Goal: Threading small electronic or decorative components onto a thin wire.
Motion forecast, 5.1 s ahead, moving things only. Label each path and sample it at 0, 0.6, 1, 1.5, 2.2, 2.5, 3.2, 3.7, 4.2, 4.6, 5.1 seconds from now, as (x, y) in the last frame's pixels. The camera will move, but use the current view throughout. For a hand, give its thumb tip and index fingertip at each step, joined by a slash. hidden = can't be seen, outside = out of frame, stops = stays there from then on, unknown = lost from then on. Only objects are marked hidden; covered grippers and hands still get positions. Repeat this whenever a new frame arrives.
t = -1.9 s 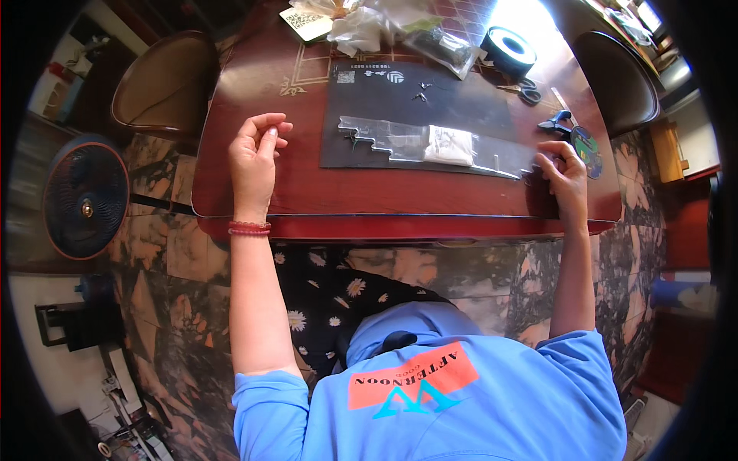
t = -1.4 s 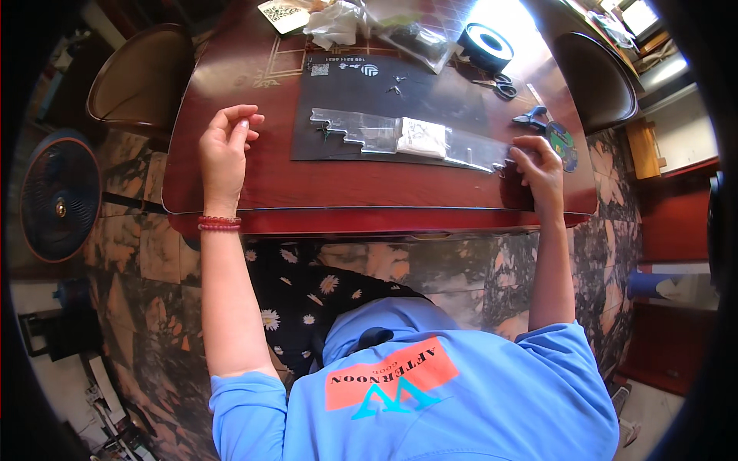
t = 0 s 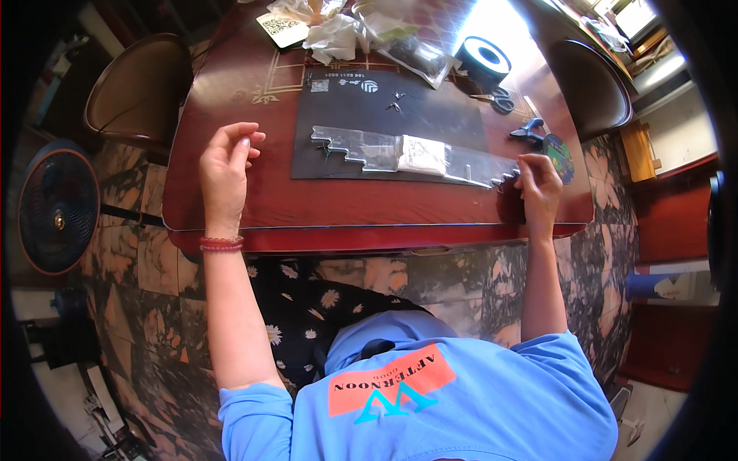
clear plastic packet with white label: (419, 156) (419, 156) (419, 156) (419, 156) (419, 156) (419, 156) (417, 158) (417, 158) (417, 160) (429, 171) (347, 301)
left hand: (241, 132)/(251, 120) (241, 133)/(251, 121) (240, 134)/(250, 122) (239, 133)/(248, 121) (237, 133)/(247, 121) (263, 136)/(259, 119) (375, 171)/(386, 126) (376, 170)/(384, 128) (375, 167)/(390, 128) (375, 144)/(393, 120) (403, 247)/(425, 215)
right hand: (517, 157)/(516, 154) (517, 157)/(516, 155) (517, 157)/(516, 155) (515, 157)/(515, 155) (514, 158)/(514, 156) (515, 157)/(515, 154) (508, 168)/(502, 147) (503, 173)/(499, 148) (504, 174)/(499, 148) (511, 180)/(513, 164) (426, 246)/(420, 230)

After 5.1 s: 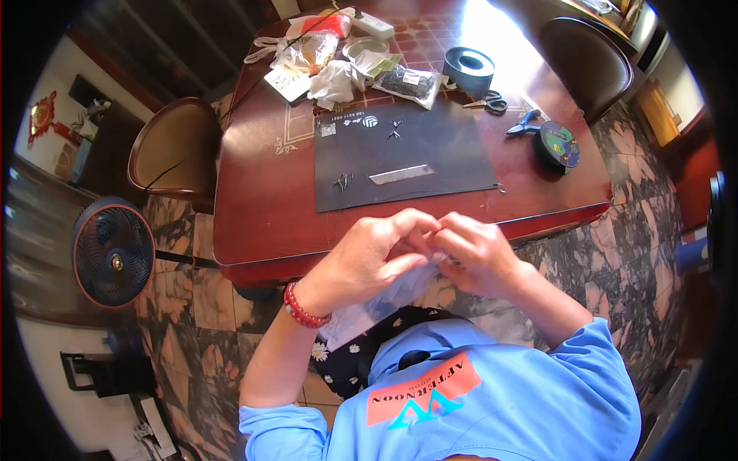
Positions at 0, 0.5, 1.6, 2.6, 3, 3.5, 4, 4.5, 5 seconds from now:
clear plastic packet with white label: (371, 309) (366, 367) (260, 162) stops
left hand: (415, 256)/(430, 224) (392, 331)/(395, 309) (231, 158)/(224, 147) (254, 257)/(245, 253) (316, 314)/(311, 324) (344, 307)/(340, 303) (369, 317)/(366, 315) (375, 319)/(373, 317) (383, 322)/(381, 319)
right hand: (442, 253)/(431, 238) (414, 310)/(398, 298) (524, 164)/(523, 158) (523, 162)/(520, 156) (514, 163)/(514, 156) (507, 174)/(511, 167) (505, 181)/(508, 172) (506, 176)/(512, 170) (505, 178)/(506, 172)

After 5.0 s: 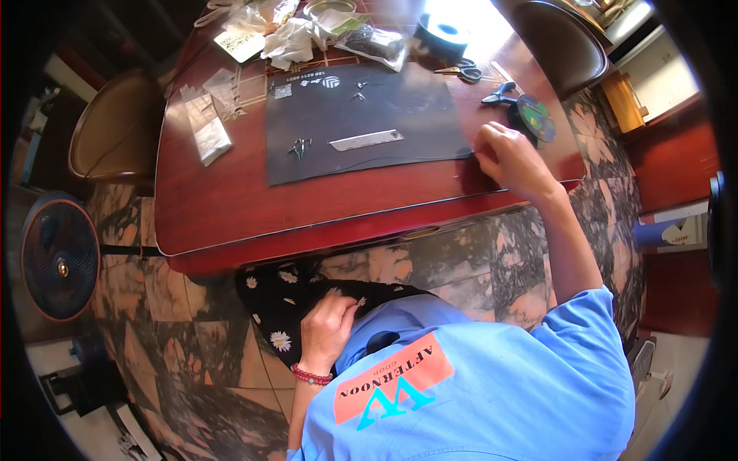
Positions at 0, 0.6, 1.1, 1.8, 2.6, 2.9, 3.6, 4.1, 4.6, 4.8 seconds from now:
thin wire with small teal components: (300, 148) (300, 148) (300, 148) (301, 148) (300, 153) (295, 174) (294, 242) (278, 190) (240, 173) (236, 178)
left hand: (348, 303)/(346, 300) (370, 278)/(354, 239) (309, 295)/(319, 290) (291, 320)/(298, 313) (301, 237)/(289, 239) (287, 254)/(297, 252) (275, 284)/(297, 288) (220, 277)/(251, 278) (183, 275)/(209, 270) (180, 282)/(201, 276)
right hand: (478, 149)/(480, 144) (454, 197)/(460, 188) (413, 194)/(414, 185) (310, 136)/(299, 133) (329, 105)/(323, 100) (330, 102)/(323, 98) (314, 199)/(294, 189) (302, 145)/(307, 156) (298, 67)/(297, 88) (305, 66)/(304, 86)

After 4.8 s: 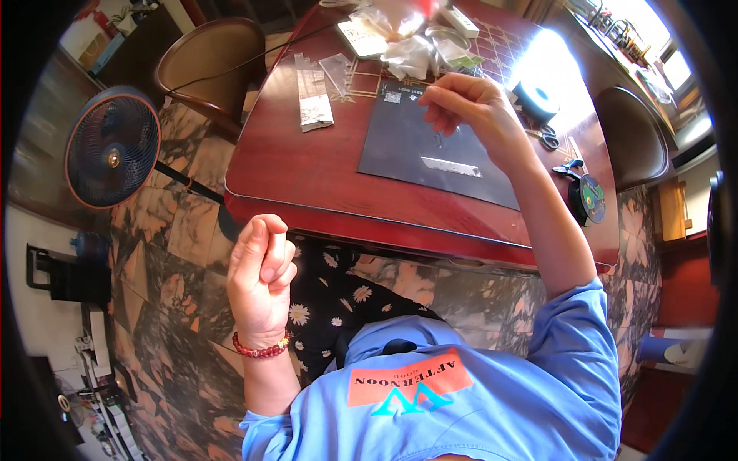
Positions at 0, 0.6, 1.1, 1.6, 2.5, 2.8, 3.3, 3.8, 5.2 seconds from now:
thin wire with small teal components: (346, 150) (393, 147) (414, 141) (429, 125) (390, 131) (379, 137) (421, 188) (463, 175) (499, 168)
left hand: (248, 217)/(273, 220) (404, 143)/(385, 104) (399, 120)/(403, 145) (418, 88)/(422, 118) (343, 23)/(364, 40) (346, 51)/(356, 41) (298, 55)/(294, 34) (311, 126)/(302, 101) (269, 188)/(269, 188)
right hand: (428, 86)/(420, 101) (401, 124)/(398, 136) (418, 144)/(416, 139) (427, 141)/(428, 135) (400, 181)/(404, 181) (390, 189)/(391, 191) (418, 178)/(420, 178) (463, 169)/(466, 166) (498, 158)/(500, 154)

